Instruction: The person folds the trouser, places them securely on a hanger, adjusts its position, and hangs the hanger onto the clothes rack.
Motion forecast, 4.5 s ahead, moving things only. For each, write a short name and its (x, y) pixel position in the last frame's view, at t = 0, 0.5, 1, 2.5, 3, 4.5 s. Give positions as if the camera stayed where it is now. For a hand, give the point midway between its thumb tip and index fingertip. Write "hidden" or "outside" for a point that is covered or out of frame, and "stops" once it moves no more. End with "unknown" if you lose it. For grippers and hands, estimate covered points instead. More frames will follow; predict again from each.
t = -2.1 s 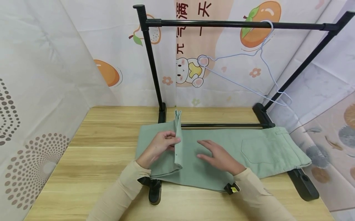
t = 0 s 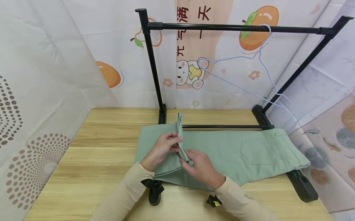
light green trousers: (222, 155) (221, 155) (222, 154) (202, 159) (184, 160) (198, 156)
left hand: (181, 139) (177, 143) (171, 165) (121, 154) (99, 153) (121, 160)
right hand: (180, 161) (187, 160) (186, 154) (190, 133) (168, 129) (215, 120)

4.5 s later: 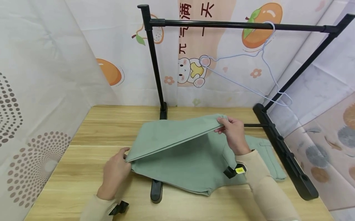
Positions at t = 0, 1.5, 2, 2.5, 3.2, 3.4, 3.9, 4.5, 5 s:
light green trousers: (200, 155) (212, 150) (215, 150) (217, 156) (217, 161) (217, 161) (218, 161) (210, 154) (198, 166)
left hand: (123, 158) (150, 153) (155, 156) (155, 157) (155, 160) (156, 162) (156, 165) (144, 139) (128, 187)
right hand: (217, 119) (271, 110) (283, 129) (284, 172) (277, 182) (273, 172) (270, 166) (262, 156) (250, 164)

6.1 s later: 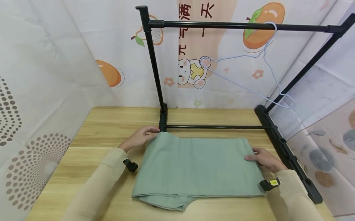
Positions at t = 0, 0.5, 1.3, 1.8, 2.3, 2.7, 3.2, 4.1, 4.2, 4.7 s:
light green trousers: (199, 168) (198, 167) (195, 161) (196, 158) (195, 159) (196, 158) (195, 160) (196, 162) (196, 161) (197, 159)
left hand: (156, 132) (153, 135) (144, 134) (146, 138) (143, 162) (141, 163) (142, 175) (145, 145) (147, 139) (148, 133)
right hand: (246, 156) (248, 152) (245, 145) (245, 153) unknown

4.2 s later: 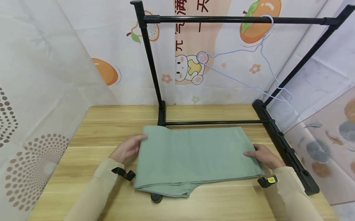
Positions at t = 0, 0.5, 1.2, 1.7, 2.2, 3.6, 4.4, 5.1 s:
left hand: (146, 137) (147, 131) (145, 131) (146, 135) (144, 135) (149, 169) (147, 168) (147, 175)
right hand: (248, 151) (250, 149) (214, 130) (170, 146) (217, 142) (174, 162) (243, 151) (235, 143)

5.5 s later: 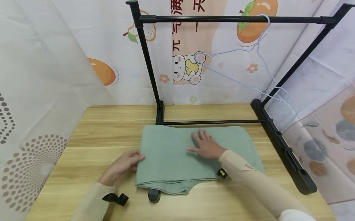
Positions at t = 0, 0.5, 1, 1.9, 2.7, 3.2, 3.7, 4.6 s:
left hand: (142, 156) (148, 132) (147, 133) (146, 137) (146, 167) (144, 174) (141, 175) (145, 146)
right hand: (189, 141) (183, 144) (227, 143) (230, 144) (221, 150) (189, 164) (234, 152) (226, 146)

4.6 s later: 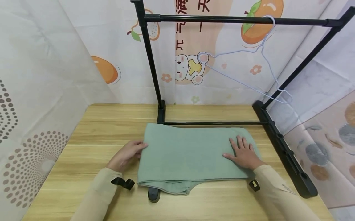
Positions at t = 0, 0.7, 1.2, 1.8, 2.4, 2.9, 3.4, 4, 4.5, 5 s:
right hand: (228, 147) (228, 147) (230, 129) (236, 105) (245, 85) (254, 68) (261, 54) (264, 46) (262, 45) (255, 48)

